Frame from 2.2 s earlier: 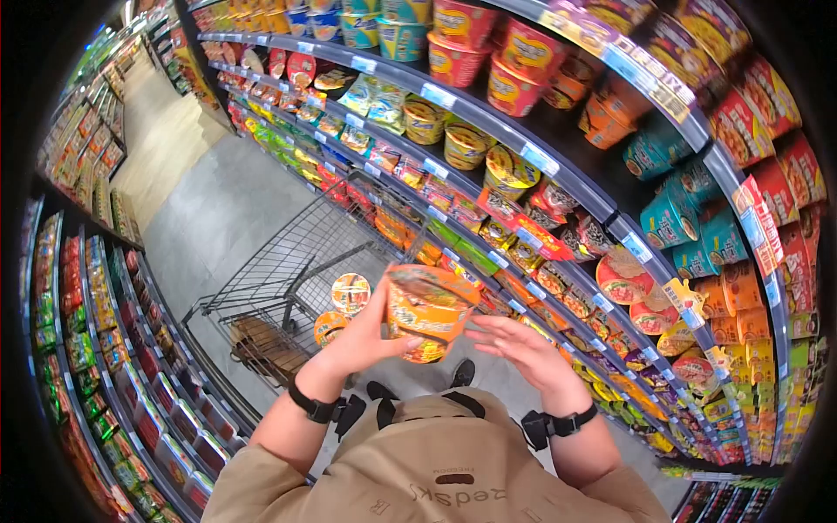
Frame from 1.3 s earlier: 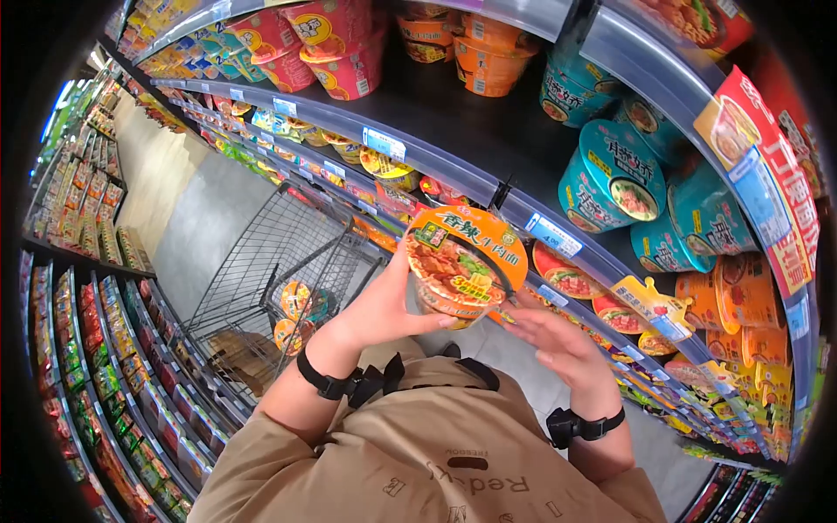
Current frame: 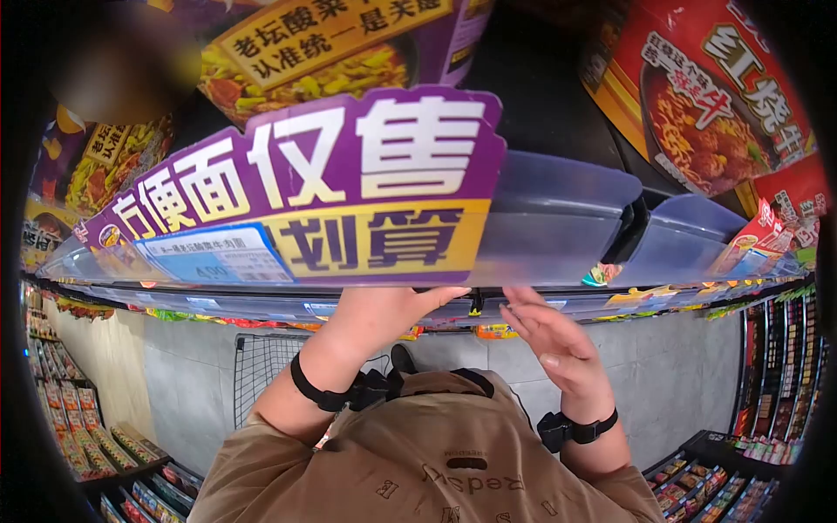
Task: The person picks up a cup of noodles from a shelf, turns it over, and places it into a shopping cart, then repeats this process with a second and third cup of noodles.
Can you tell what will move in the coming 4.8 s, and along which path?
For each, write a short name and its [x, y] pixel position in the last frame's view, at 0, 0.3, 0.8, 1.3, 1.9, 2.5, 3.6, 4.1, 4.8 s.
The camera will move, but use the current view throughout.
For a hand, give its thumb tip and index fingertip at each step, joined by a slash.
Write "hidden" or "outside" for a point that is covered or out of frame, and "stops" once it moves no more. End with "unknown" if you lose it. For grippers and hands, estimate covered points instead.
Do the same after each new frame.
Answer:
orange noodle cup: [457, 266] [465, 260] [465, 236] stops
orange noodle cup: [318, 434] [318, 434] [318, 434] [318, 434] [318, 434] [318, 434] [320, 432] [297, 458] outside
left hand: [460, 292]/[448, 257] [472, 293]/[434, 229] [429, 383]/[394, 354] [374, 474]/[364, 466] outside [314, 516]/[317, 515] [315, 445]/[314, 444] [292, 471]/[295, 475] outside
right hand: [547, 362]/[519, 303] [588, 382]/[562, 338] [620, 387]/[595, 367] [530, 421]/[511, 419] [396, 488]/[396, 491] [336, 464]/[339, 465] [326, 420]/[333, 417] [299, 441]/[311, 431] [383, 510]/[400, 516]

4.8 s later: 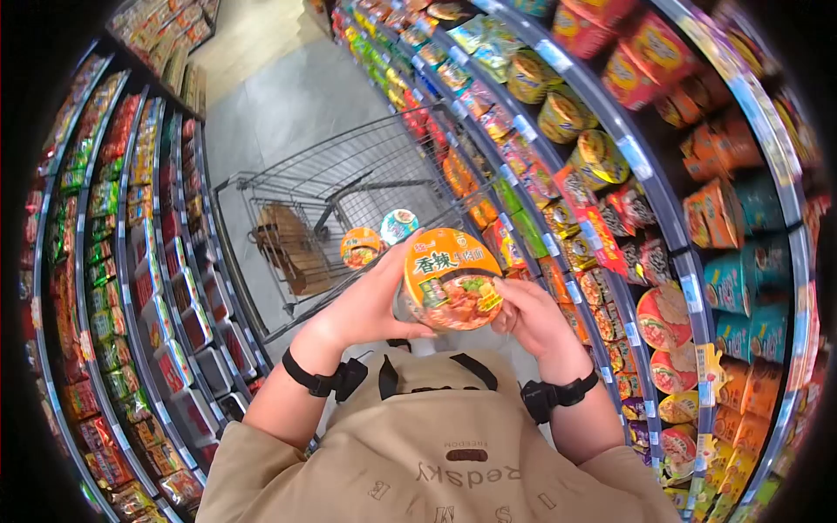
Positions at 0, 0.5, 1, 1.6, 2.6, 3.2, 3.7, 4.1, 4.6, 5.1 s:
orange noodle cup: [451, 280] [630, 362] [648, 308] [688, 150] hidden [683, 150] stops
left hand: [429, 334]/[425, 235] [605, 393]/[615, 316] [642, 342]/[632, 264] [684, 177]/[674, 115] [671, 155]/[675, 139] [636, 132]/[652, 122] [598, 243]/[613, 227] [545, 336]/[559, 315] [442, 342]/[452, 316] [240, 341]/[238, 322]
right hand: [501, 279]/[497, 305] [661, 384]/[647, 386] [681, 381]/[674, 337] [733, 235]/[712, 189] [700, 216]/[690, 189] [711, 249]/[694, 221] [686, 347]/[675, 322] [661, 379]/[653, 366] [624, 375]/[613, 363] [398, 321]/[384, 314]

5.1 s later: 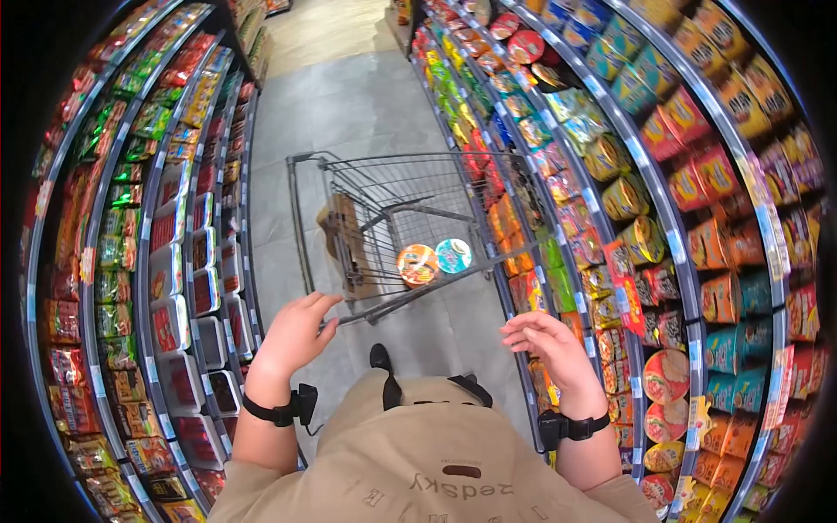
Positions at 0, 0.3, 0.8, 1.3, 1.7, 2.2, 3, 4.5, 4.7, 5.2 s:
orange noodle cup: [417, 264] [417, 264] [417, 264] [419, 260] [420, 263] [417, 220] [440, 309] [738, 295] [743, 259] [730, 240]
left hand: [334, 321]/[337, 301] [308, 306]/[312, 290] [371, 269]/[371, 260] [406, 257]/[397, 260] [405, 258]/[397, 264] [394, 235]/[394, 196] [420, 335]/[417, 260] [715, 324]/[729, 261] [726, 281]/[731, 229] [724, 252]/[731, 224]
right hand: [528, 331]/[513, 324] [470, 306]/[457, 302] [463, 244]/[454, 248] [434, 262]/[445, 269] [429, 256]/[442, 265] [447, 209]/[447, 222] [473, 329]/[476, 323] [721, 368]/[741, 327] [733, 324]/[748, 292] [740, 286]/[744, 270]

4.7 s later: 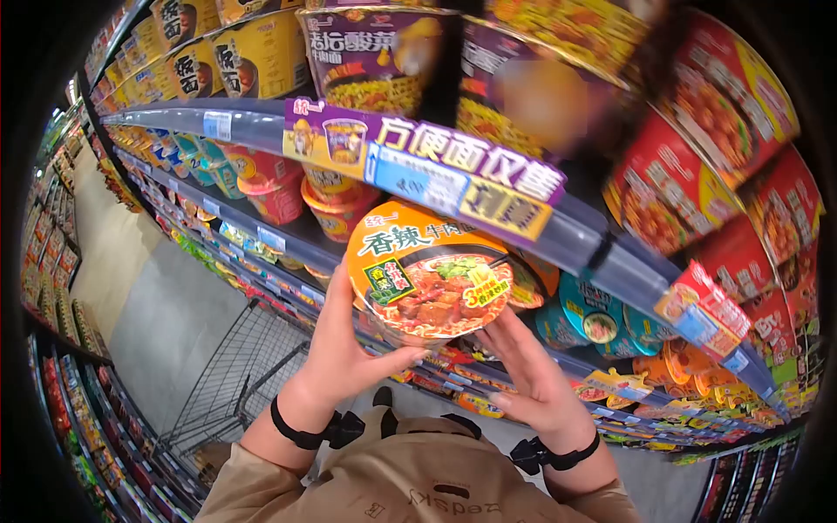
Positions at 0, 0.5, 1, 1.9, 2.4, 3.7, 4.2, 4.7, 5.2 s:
orange noodle cup: [430, 275] [410, 237] [416, 243] [432, 230] stops
teal noodle cup: [293, 414] [293, 414] [293, 414] [293, 414] [293, 414] [293, 414] [292, 414] [273, 411] [225, 394]
left hand: [420, 352]/[370, 255] [417, 266]/[405, 202] [416, 256]/[409, 211] [359, 498]/[339, 478] outside [255, 455]/[252, 449] [286, 427]/[286, 427] [252, 421]/[256, 414] [226, 424]/[204, 380]
right hand: [487, 400]/[495, 300] [468, 313]/[482, 240] [468, 338]/[473, 256] [524, 491]/[502, 476] [512, 491]/[496, 483] [293, 418]/[288, 416] [292, 410]/[301, 398] [283, 400]/[299, 395] [246, 371]/[246, 377]

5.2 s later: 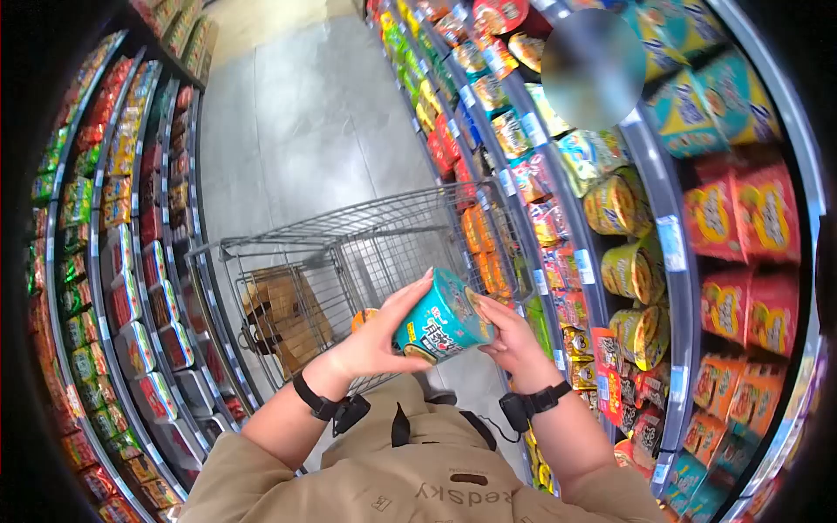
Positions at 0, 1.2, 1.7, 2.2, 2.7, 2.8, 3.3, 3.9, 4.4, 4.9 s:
teal noodle cup: [442, 318] outside outside [703, 509] [701, 499] [701, 499] [713, 490] stops
left hand: [427, 370]/[429, 281] outside outside [686, 519]/[722, 489] [699, 499]/[716, 486] [698, 500]/[716, 485] [684, 505]/[727, 488] [602, 521]/[647, 516] outside [254, 501]/[228, 497]
right hand: [486, 302]/[467, 298] outside outside outside outside/[703, 511] outside/[700, 513] outside outside outside outside

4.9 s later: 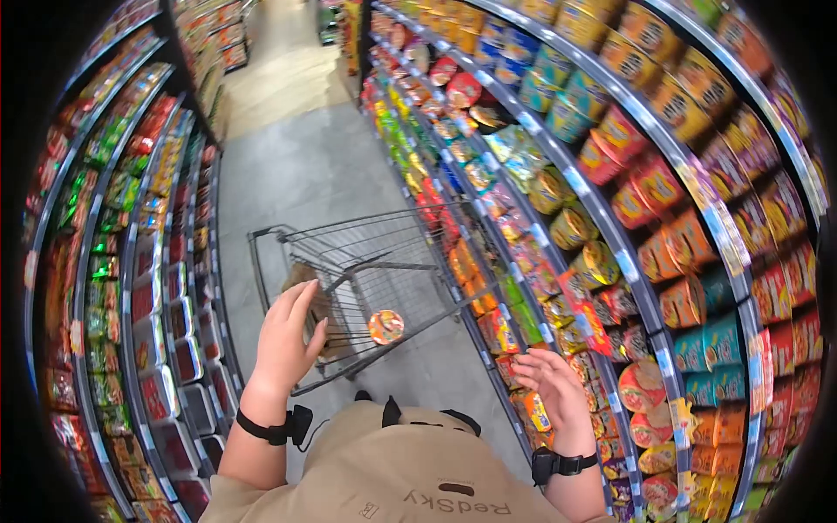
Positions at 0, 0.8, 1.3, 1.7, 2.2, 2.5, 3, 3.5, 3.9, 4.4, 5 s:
orange noodle cup: [385, 327] [385, 327] [385, 327] [385, 325] [390, 299] [366, 279] [343, 322] [500, 365] [620, 386] [699, 340] [708, 308]
left hand: [318, 322]/[312, 283] [276, 311]/[270, 285] [362, 301]/[356, 293] [377, 323]/[364, 321] [370, 294]/[362, 292] [344, 287]/[339, 263] [331, 319]/[332, 287] [479, 362]/[483, 327] [609, 390]/[612, 352] [675, 374]/[690, 319] [697, 320]/[703, 284]
right hand: [545, 368]/[531, 352] [410, 287]/[400, 287] [398, 285]/[398, 291] [400, 325]/[405, 326] [400, 289]/[409, 292] [385, 267]/[380, 277] [390, 316]/[379, 340] [519, 402]/[514, 367] [619, 428]/[620, 399] [694, 405]/[706, 370] [703, 352]/[715, 329]

